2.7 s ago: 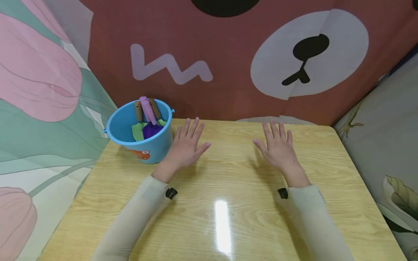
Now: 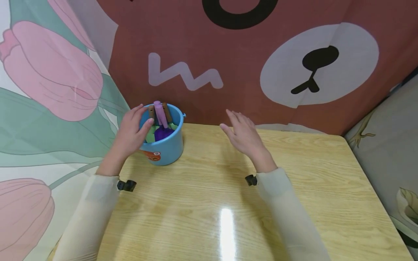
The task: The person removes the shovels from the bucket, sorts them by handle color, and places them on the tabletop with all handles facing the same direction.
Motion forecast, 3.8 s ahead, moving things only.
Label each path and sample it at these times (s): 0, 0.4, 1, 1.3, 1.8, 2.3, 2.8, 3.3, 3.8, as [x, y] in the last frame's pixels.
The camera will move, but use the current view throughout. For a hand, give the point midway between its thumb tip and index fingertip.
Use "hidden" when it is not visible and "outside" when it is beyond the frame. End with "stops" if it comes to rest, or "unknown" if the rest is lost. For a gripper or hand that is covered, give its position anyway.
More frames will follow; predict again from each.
left hand: [151, 113] [143, 113] [134, 113] [131, 113] [131, 113] [133, 111] [133, 113] stops
right hand: [225, 117] [215, 114] [199, 112] [192, 112] [183, 112] unknown

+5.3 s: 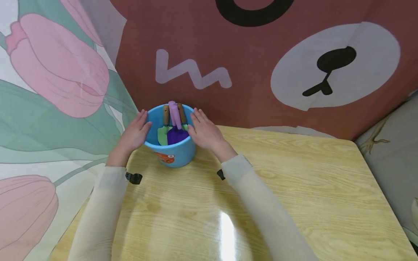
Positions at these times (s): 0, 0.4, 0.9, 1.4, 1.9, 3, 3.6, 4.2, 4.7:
blue plastic bucket: [170, 136] [172, 136] [174, 137] [177, 139] [180, 139] [188, 142] [193, 144] [196, 145] [199, 147]
purple shovel with pink handle: [178, 127] [180, 127] [182, 129] [184, 130] [187, 131] [195, 134] [199, 136] [203, 138] [207, 140]
right hand: [190, 119] [192, 119] [195, 120] [198, 121] [201, 122] [211, 126] [216, 128] [220, 130] [224, 132]

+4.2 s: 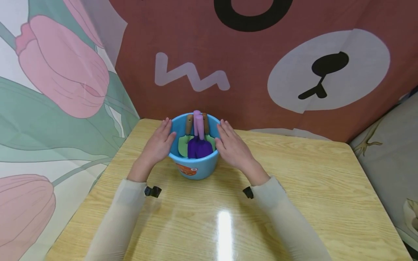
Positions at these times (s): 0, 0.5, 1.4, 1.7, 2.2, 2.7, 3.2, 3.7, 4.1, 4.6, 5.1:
blue plastic bucket: [195, 146] [198, 147] [203, 150] [205, 151] [208, 152] [212, 153] [216, 155] [220, 156] [221, 157] [224, 158] [226, 159]
purple shovel with pink handle: [202, 138] [205, 140] [210, 142] [212, 143] [215, 145] [219, 147] [222, 149] [225, 150] [228, 151] [229, 152] [232, 153]
left hand: [174, 126] [178, 127] [183, 129] unknown
right hand: [218, 131] [222, 133] [228, 136] [230, 137] [234, 138] [239, 141] unknown

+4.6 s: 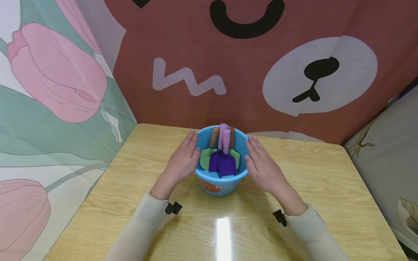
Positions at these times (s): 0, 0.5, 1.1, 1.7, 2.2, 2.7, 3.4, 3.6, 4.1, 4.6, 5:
blue plastic bucket: [221, 161] [223, 162] [227, 163] [230, 165] [232, 167] stops
purple shovel with pink handle: [226, 154] [229, 155] [231, 157] [234, 159] [236, 160] stops
left hand: [199, 140] [202, 142] [205, 143] [208, 145] [210, 146] stops

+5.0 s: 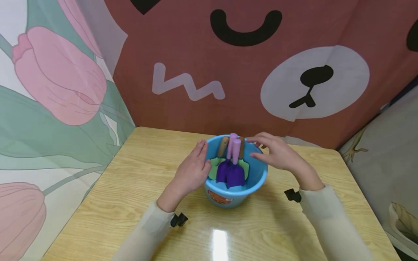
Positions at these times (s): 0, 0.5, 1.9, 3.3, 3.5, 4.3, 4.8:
purple shovel with pink handle: [235, 165] [235, 165] [235, 165] [235, 169] [233, 169] [236, 157] [238, 152]
right hand: [251, 150] [247, 148] [239, 145] [232, 156] [234, 149] [244, 129] [251, 123]

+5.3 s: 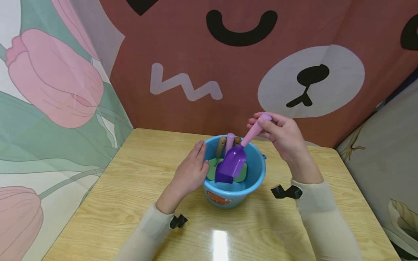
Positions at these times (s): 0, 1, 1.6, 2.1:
purple shovel with pink handle: [241, 148] [253, 141] [263, 137] [273, 136]
right hand: [258, 119] [278, 112] [292, 110] [305, 113]

